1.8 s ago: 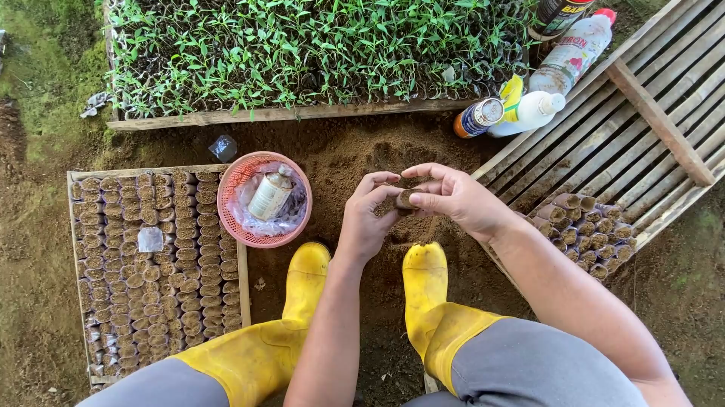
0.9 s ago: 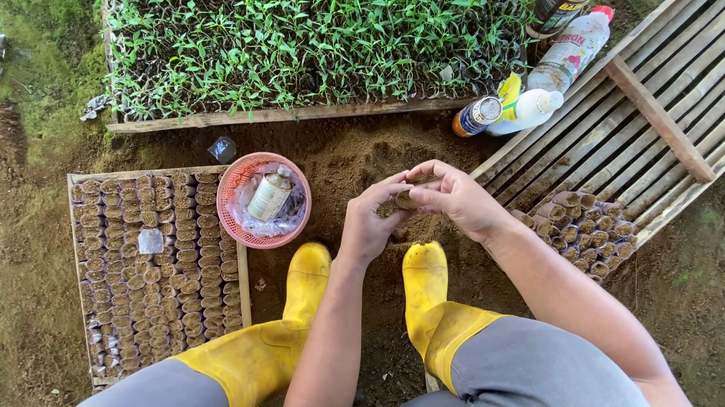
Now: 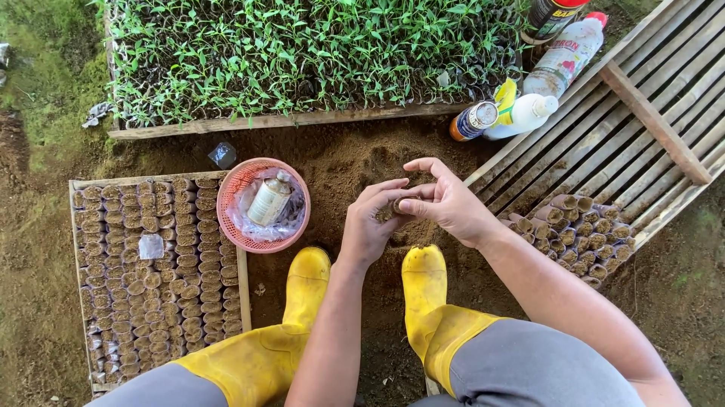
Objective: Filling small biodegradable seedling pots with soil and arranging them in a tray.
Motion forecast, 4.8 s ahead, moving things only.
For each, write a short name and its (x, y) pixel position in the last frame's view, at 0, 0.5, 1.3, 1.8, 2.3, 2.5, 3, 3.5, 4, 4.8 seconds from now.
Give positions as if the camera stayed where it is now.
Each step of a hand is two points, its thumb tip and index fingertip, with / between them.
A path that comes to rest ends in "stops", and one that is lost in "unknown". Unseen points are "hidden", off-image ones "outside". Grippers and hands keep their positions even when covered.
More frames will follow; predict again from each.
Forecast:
small soil-filled seedling pot: (402, 207) (403, 206) (428, 201) (461, 191) (537, 209) (539, 213) (534, 215) (535, 218) (538, 218) hidden
left hand: (416, 215)/(411, 192) (415, 214)/(409, 197) (438, 207)/(429, 190) (471, 193)/(465, 179) (508, 219)/(509, 198) (524, 217)/(527, 201) (525, 222)/(531, 204) (521, 221)/(529, 204) (520, 226)/(531, 205) (352, 177)/(354, 168)
right hand: (402, 205)/(407, 170) (403, 198)/(402, 176) (444, 196)/(441, 188) (475, 191)/(474, 189) (548, 210)/(546, 210) (550, 215)/(548, 216) (542, 218)/(541, 221) (543, 223)/(541, 224) (545, 221)/(536, 224) (386, 196)/(386, 193)

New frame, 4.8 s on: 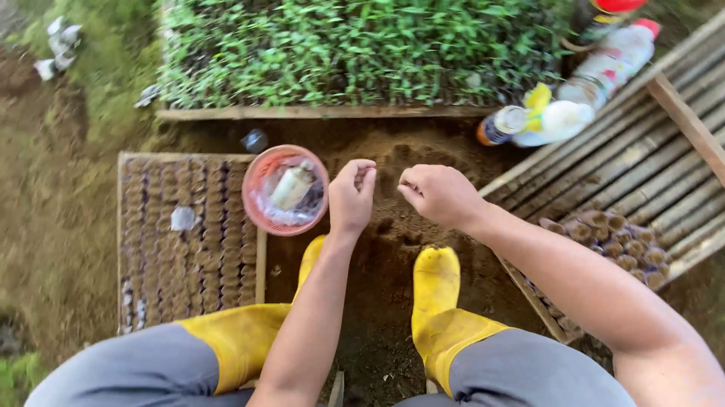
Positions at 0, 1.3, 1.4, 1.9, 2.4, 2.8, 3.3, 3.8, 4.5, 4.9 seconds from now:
small translucent purple seedling pot: hidden (361, 171) (373, 170) (402, 166) (421, 171) (422, 170) (431, 170) (418, 171) (416, 168) (409, 173)
left hand: (371, 172)/(374, 164) (361, 181)/(361, 181) (373, 181)/(371, 180) (399, 170)/(393, 159) (417, 172)/(416, 176) (418, 163)/(420, 170) (429, 172)/(429, 170) (412, 165)/(418, 168) (408, 166)/(410, 170) (408, 171)/(408, 171)
right hand: (404, 190)/(404, 188) (362, 174)/(358, 163) (371, 176)/(370, 163) (408, 177)/(410, 172) (422, 180)/(423, 178) (430, 179)/(428, 177) (430, 182)/(427, 177) (424, 176)/(423, 176) (418, 183)/(420, 178) (414, 177)/(410, 174)

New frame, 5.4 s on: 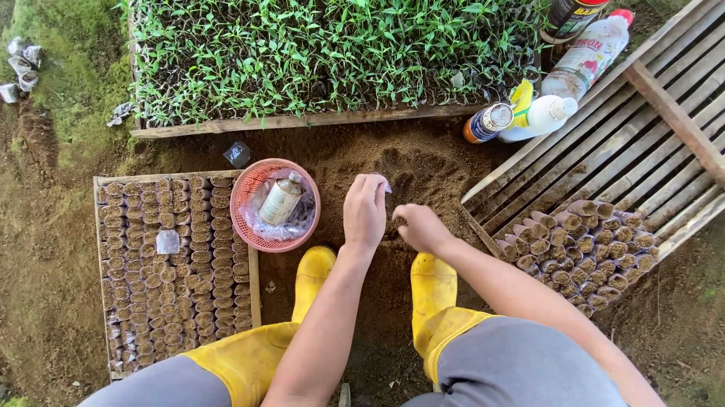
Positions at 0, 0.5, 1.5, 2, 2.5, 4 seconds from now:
small translucent purple seedling pot: (386, 188) (393, 181) (405, 183) (408, 191) (411, 199) (410, 205)
left hand: (381, 183)/(385, 186) (394, 200)/(400, 196) (397, 213)/(414, 196) (420, 221)/(431, 205) (383, 192)/(395, 183) (384, 178)/(423, 183)
right hand: (399, 228)/(393, 216) (411, 188)/(396, 176) (419, 185)/(410, 182) (424, 195)/(413, 196) (425, 204)/(405, 193) (410, 205)/(408, 193)

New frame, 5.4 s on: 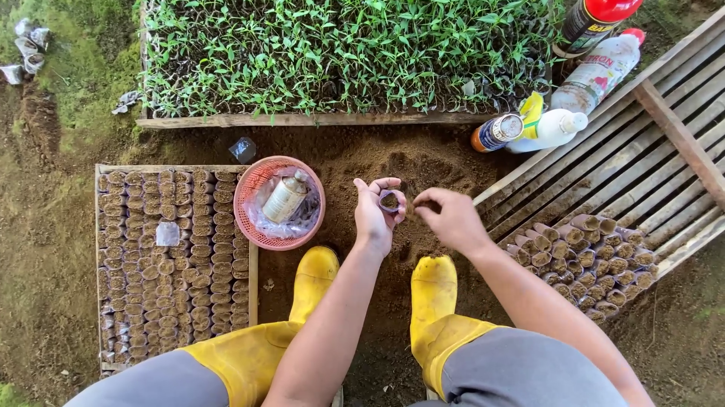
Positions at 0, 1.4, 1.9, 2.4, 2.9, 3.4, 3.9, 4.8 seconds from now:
small translucent purple seedling pot: (390, 202) (418, 212) (414, 214) (425, 211) (424, 216) (421, 219) (404, 206) (395, 205)
left hand: (353, 179)/(396, 181) (397, 183)/(433, 201) (394, 181)/(431, 200) (438, 227)/(441, 204) (443, 238)/(445, 207) (446, 242)/(445, 216) (434, 216)/(420, 202) (423, 213)/(408, 199)
right hand: (416, 215)/(410, 207) (416, 209)/(428, 202) (412, 218)/(427, 198) (427, 205)/(431, 201) (420, 227)/(429, 211) (421, 219)/(431, 203) (423, 186)/(430, 181) (420, 208)/(409, 200)

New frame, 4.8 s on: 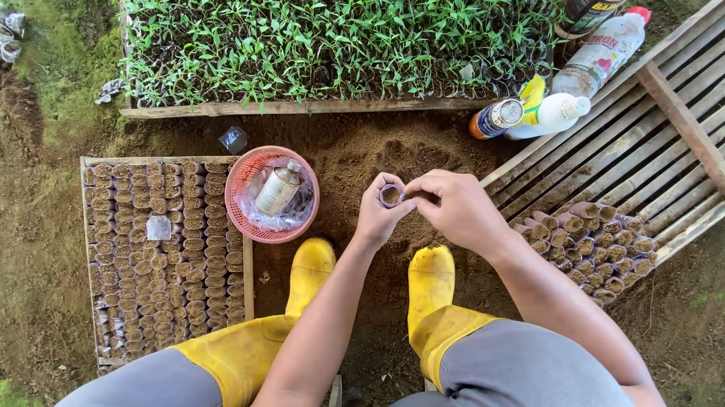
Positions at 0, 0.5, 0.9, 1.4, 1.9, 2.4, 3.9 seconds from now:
small translucent purple seedling pot: (390, 196) (401, 200) (412, 206) (416, 205) (409, 200) (414, 199) (416, 205)
left hand: (418, 203)/(403, 189) (422, 214)/(417, 188) (430, 214)/(432, 201) (424, 214)/(428, 202) (422, 207)/(421, 194) (430, 207)/(423, 185) (438, 217)/(434, 192)
right hand: (416, 199)/(404, 191) (409, 198)/(405, 185) (419, 201)/(416, 192) (414, 210)/(424, 198) (422, 204)/(427, 195) (407, 201)/(421, 174) (418, 198)/(420, 194)

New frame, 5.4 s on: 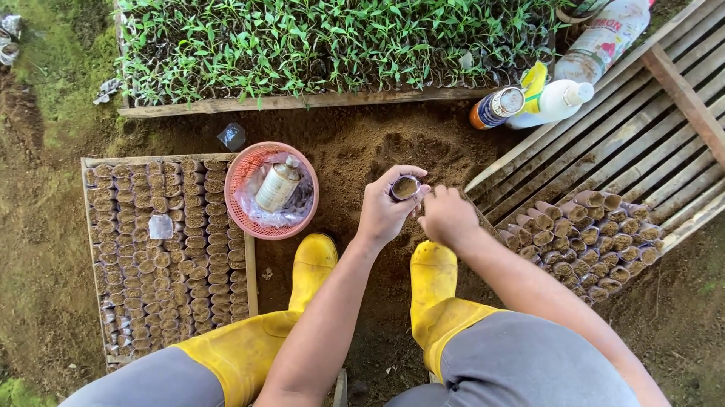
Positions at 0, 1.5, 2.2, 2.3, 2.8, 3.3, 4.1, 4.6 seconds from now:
small translucent purple seedling pot: (403, 188) (402, 194) (395, 187) (397, 188) (406, 197) (409, 200) (415, 192) (419, 194)
left hand: (427, 189)/(425, 173) (419, 199)/(422, 179) (410, 189)/(409, 173) (415, 189)/(412, 173) (423, 205)/(428, 184) (425, 213)/(425, 189) (426, 203)/(423, 185) (431, 206)/(430, 183)
right hand: (420, 219)/(429, 201) (420, 190)/(401, 184) (424, 179)/(416, 176) (417, 188)/(415, 174) (404, 192)/(406, 171) (404, 199)/(403, 175) (414, 193)/(413, 170) (417, 194)/(418, 169)

